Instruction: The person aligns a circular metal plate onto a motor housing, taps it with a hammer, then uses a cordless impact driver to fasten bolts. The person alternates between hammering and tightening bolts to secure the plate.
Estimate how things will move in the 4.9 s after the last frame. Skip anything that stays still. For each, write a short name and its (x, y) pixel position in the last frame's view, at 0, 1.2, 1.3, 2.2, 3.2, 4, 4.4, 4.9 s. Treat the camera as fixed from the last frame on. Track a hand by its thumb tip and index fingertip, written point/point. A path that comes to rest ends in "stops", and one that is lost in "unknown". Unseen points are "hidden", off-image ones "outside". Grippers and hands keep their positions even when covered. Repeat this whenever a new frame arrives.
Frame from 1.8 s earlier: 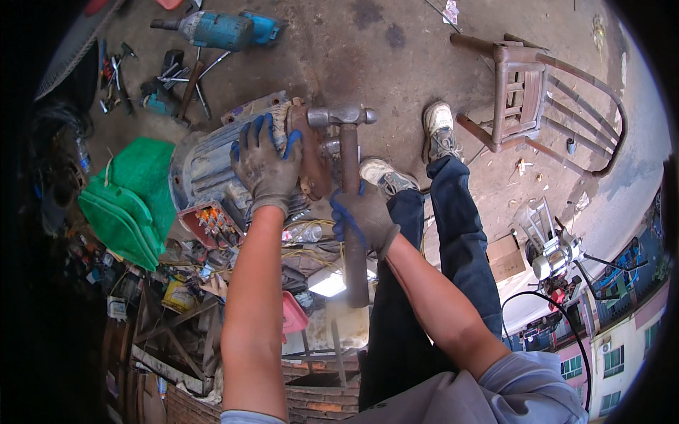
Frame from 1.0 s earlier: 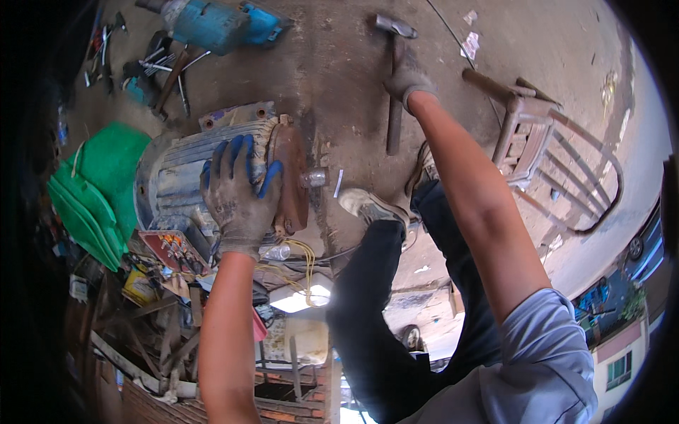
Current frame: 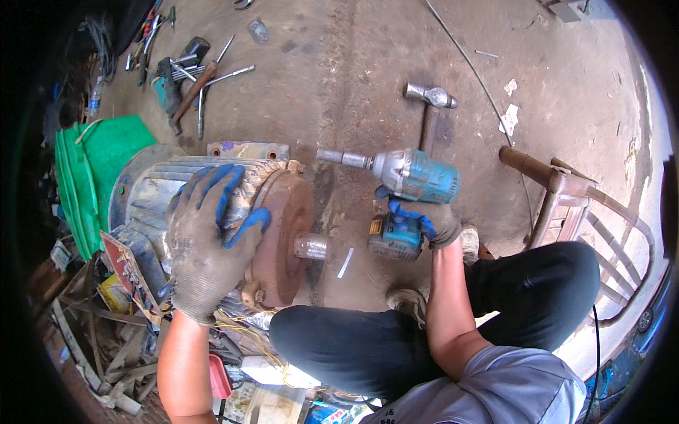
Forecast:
teal cordless impact driver: (412, 193) (391, 200) (390, 199) (392, 197) (425, 287) (355, 333) (373, 310) (389, 292)
left hand: (256, 218)/(232, 175) (248, 216)/(230, 174) (247, 216)/(230, 175) (261, 221)/(240, 183) (349, 267)/(369, 230) (307, 282)/(320, 241) (308, 283)/(320, 248) (349, 252)/(363, 246)
right hand: (396, 205)/(389, 178) (365, 212)/(358, 198) (365, 211)/(358, 196) (371, 198)/(360, 179) (439, 242)/(430, 215) (393, 283)/(375, 256) (406, 253)/(395, 221) (405, 273)/(399, 263)

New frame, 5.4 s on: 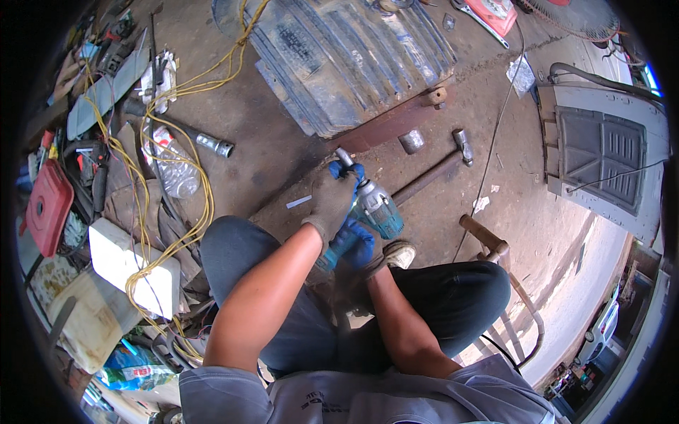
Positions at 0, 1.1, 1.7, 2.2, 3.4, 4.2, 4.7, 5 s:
teal cordless impact driver: (371, 213) (380, 206) (370, 210) (401, 211) (416, 166) (426, 170) (459, 155) (459, 155)
left hand: (357, 168)/(357, 167) (361, 161)/(361, 164) (355, 162)/(356, 162) (401, 176)/(402, 173) (407, 96)/(433, 48) (405, 97)/(429, 45) (420, 96)/(430, 47) (423, 57)/(439, 36)
right hand: (351, 222)/(345, 219) (350, 218)/(348, 209) (344, 219)/(345, 206) (373, 219)/(369, 211) (398, 164)/(400, 153) (410, 166)/(406, 154) (455, 138)/(460, 149) (407, 171)/(414, 183)

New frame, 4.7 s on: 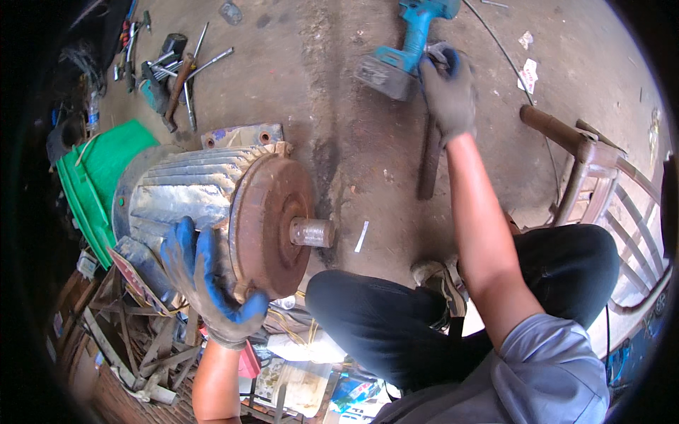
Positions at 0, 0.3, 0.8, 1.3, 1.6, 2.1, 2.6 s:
ball-peen hammer with brown handle: (433, 129) (445, 113) (443, 208) (459, 278) (342, 270) (338, 276) (427, 301)
left hand: (249, 277)/(204, 228) (224, 196)/(200, 156) (234, 198)/(222, 165) (234, 192)/(223, 158) (237, 187)/(227, 156) (229, 183)/(227, 157) (239, 185)/(232, 151)
right hand: (415, 60)/(441, 51) (424, 125)/(447, 120) (419, 199)/(423, 205) (436, 272)/(433, 277) (335, 283)/(342, 282) (336, 282)/(340, 286) (357, 312)/(360, 317)

